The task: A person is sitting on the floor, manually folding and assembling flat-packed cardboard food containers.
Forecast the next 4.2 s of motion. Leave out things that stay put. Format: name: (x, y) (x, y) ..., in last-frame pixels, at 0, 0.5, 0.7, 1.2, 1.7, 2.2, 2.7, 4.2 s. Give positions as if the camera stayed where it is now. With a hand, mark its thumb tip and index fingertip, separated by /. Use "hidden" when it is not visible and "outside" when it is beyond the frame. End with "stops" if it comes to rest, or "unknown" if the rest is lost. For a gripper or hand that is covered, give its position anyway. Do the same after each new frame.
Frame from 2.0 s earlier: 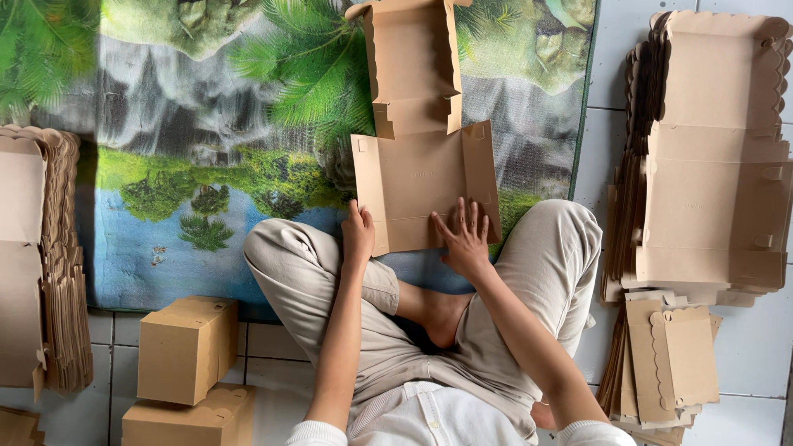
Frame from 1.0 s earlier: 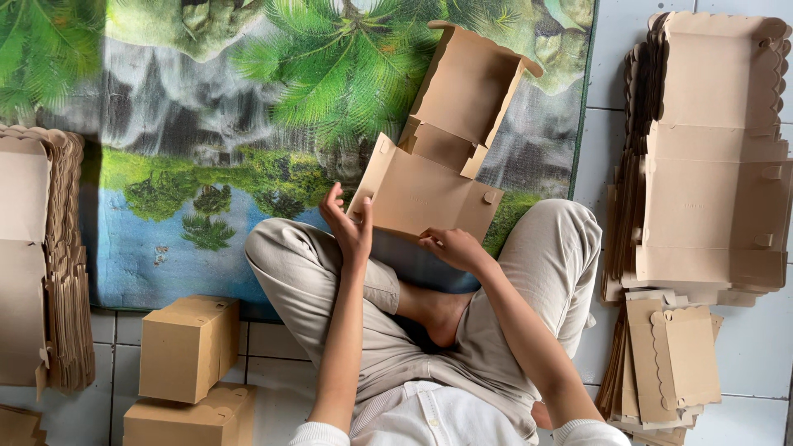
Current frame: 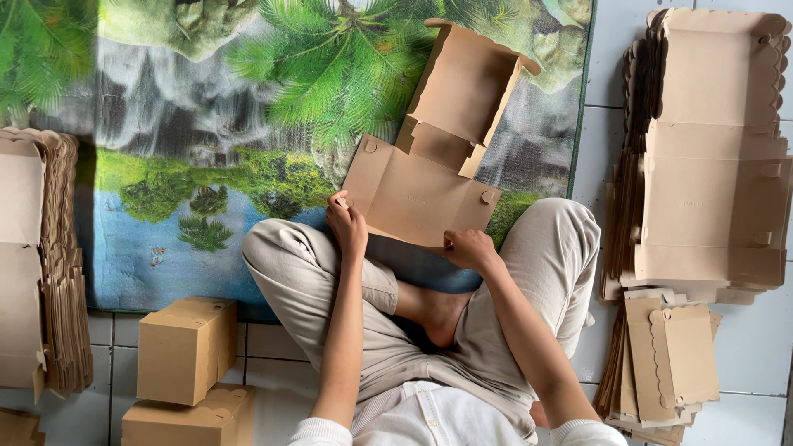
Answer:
brown cardboard food box blank: (441, 151) (444, 166) (443, 168) (445, 169) (443, 167) (442, 157) (418, 180) (412, 178)
left hand: (348, 210)/(345, 195) (358, 199)/(337, 182) (364, 207)/(335, 185) (368, 214)/(355, 197) (370, 203)/(357, 187) (386, 206)/(358, 192) (344, 196)/(335, 163) (340, 186)/(334, 164)
right hand: (446, 251)/(449, 248) (446, 256)/(441, 250) (437, 253)/(437, 236) (477, 212)/(494, 193) (486, 203)/(484, 191) (491, 192)/(491, 180) (461, 218)/(456, 211) (411, 167)/(409, 135)

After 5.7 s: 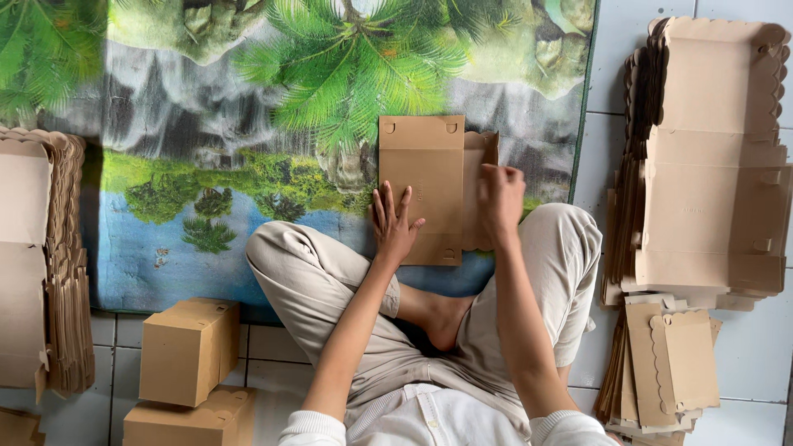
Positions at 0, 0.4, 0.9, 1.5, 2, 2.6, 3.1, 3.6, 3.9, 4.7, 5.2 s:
brown cardboard food box blank: (431, 188) (417, 179) stops
left hand: (423, 218)/(407, 186) (404, 209)/(406, 185) (458, 249)/(462, 212) (467, 242)/(463, 211) (462, 237)/(462, 213) (459, 229)/(462, 206) stops
right hand: (481, 188)/(481, 169) (466, 227)/(474, 188) (467, 216)/(467, 180) (465, 172)/(472, 150) (464, 186)/(467, 173) (477, 181)/(479, 180) (476, 187)/(475, 186) (480, 183)/(476, 183) (482, 178)/(477, 178) (483, 154)/(480, 155) (485, 149)/(482, 149)

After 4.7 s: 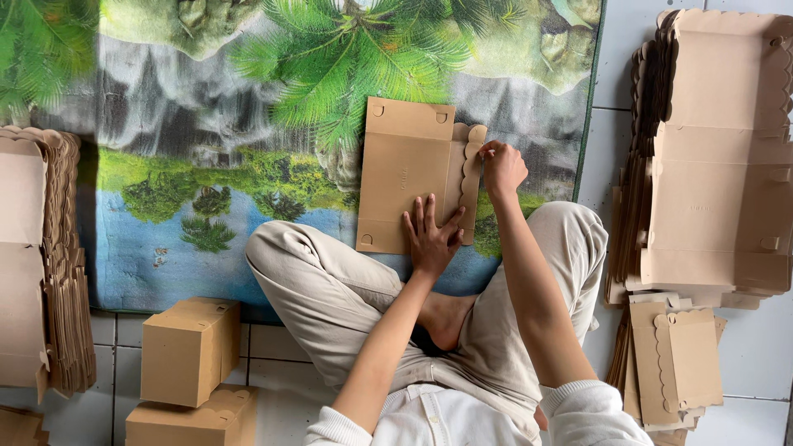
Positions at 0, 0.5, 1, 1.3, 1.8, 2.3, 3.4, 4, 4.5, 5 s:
brown cardboard food box blank: (418, 176) (418, 174) (418, 175) (418, 175) (418, 174) (417, 174) (419, 177) (422, 180) (421, 160) (425, 166)
left hand: (461, 229)/(465, 208) (461, 229)/(465, 208) (461, 229)/(465, 208) (461, 229)/(465, 207) (461, 229)/(465, 207) (461, 229)/(466, 207) (413, 211)/(411, 186) (379, 194)/(376, 197) (416, 201)/(411, 197) (411, 206)/(419, 210)
right hand: (486, 152)/(482, 153) (487, 148)/(485, 148) (488, 161)/(485, 160) (486, 159)/(484, 158) (484, 181)/(478, 179) (474, 212)/(475, 213) (466, 217)/(477, 216) (450, 212)/(460, 193) (426, 221)/(429, 189) (438, 227)/(411, 205)

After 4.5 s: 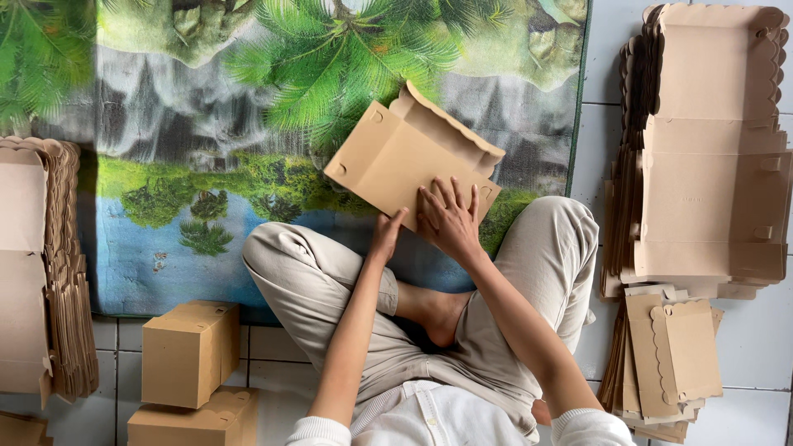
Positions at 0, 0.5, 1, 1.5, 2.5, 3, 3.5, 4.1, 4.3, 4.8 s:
brown cardboard food box blank: (414, 159) (418, 165) (420, 173) (428, 179) (422, 182) (422, 180) (420, 181) (423, 193) (429, 170) (427, 119)
left hand: (410, 199)/(405, 196) (406, 205)/(414, 208) (391, 208)/(390, 209) (437, 236)/(440, 251) (415, 200)/(410, 171) (414, 193)/(408, 164) (406, 190)/(392, 161) (387, 204)/(399, 204) (387, 202)/(404, 208) (339, 202)/(353, 196)
right hand: (420, 219)/(422, 187) (432, 224)/(405, 204) (425, 229)/(417, 199) (431, 227)/(422, 197) (423, 195)/(434, 167) (445, 174)/(456, 150) (444, 181)/(454, 148) (425, 200)/(433, 159) (433, 174)/(435, 164) (434, 214)/(431, 204)

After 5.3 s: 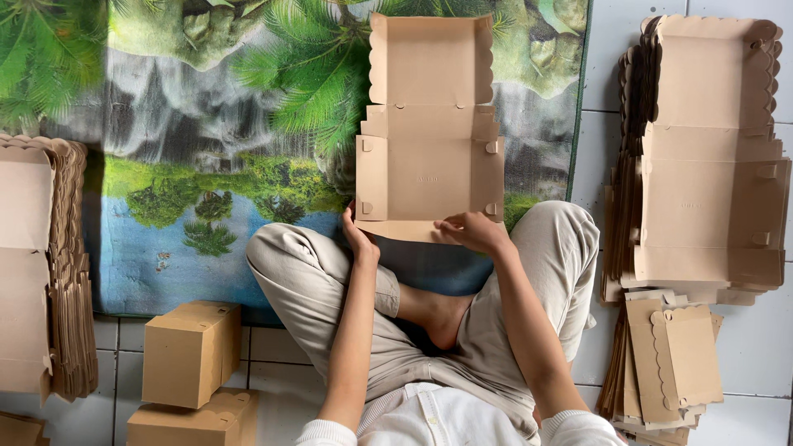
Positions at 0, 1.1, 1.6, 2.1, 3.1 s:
brown cardboard food box blank: (430, 131) (425, 133) (425, 133) (430, 148) (430, 147)
left hand: (347, 204)/(354, 197) (412, 233)/(421, 202) (445, 241)/(442, 211) (446, 258)/(444, 226) (447, 257)/(445, 225)
right hand: (441, 219)/(441, 223) (443, 216)/(444, 187) (450, 198)/(454, 171) (453, 178)/(462, 151) (454, 162)/(471, 132)

